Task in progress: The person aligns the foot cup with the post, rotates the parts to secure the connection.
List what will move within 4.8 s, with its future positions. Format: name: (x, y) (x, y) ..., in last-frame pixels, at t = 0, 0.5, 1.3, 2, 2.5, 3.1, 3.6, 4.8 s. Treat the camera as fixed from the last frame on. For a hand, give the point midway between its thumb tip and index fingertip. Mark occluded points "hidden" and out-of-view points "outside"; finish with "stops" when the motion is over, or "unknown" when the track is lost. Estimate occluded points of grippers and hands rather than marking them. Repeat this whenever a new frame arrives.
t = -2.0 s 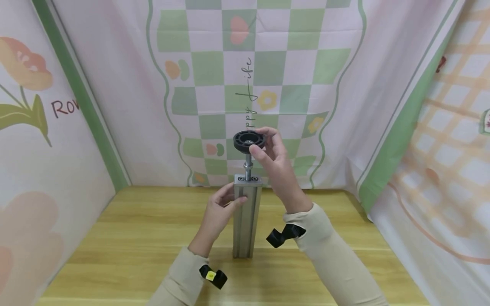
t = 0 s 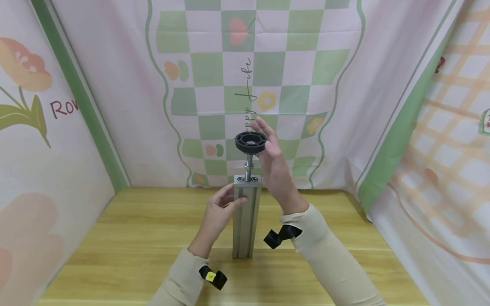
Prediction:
right hand: (270, 131) (267, 136) (264, 135) (264, 135) (265, 140) (268, 135) (266, 140) (268, 136)

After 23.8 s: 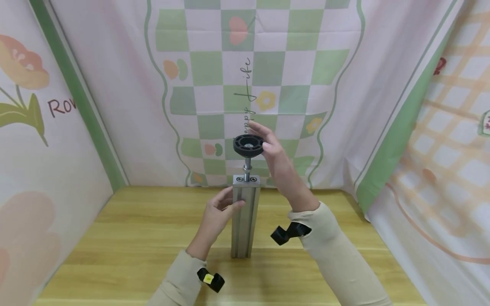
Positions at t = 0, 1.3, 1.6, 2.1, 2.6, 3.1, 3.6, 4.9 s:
right hand: (266, 133) (257, 142) (264, 134) (264, 138) (265, 146) (267, 134) (264, 139) (268, 135)

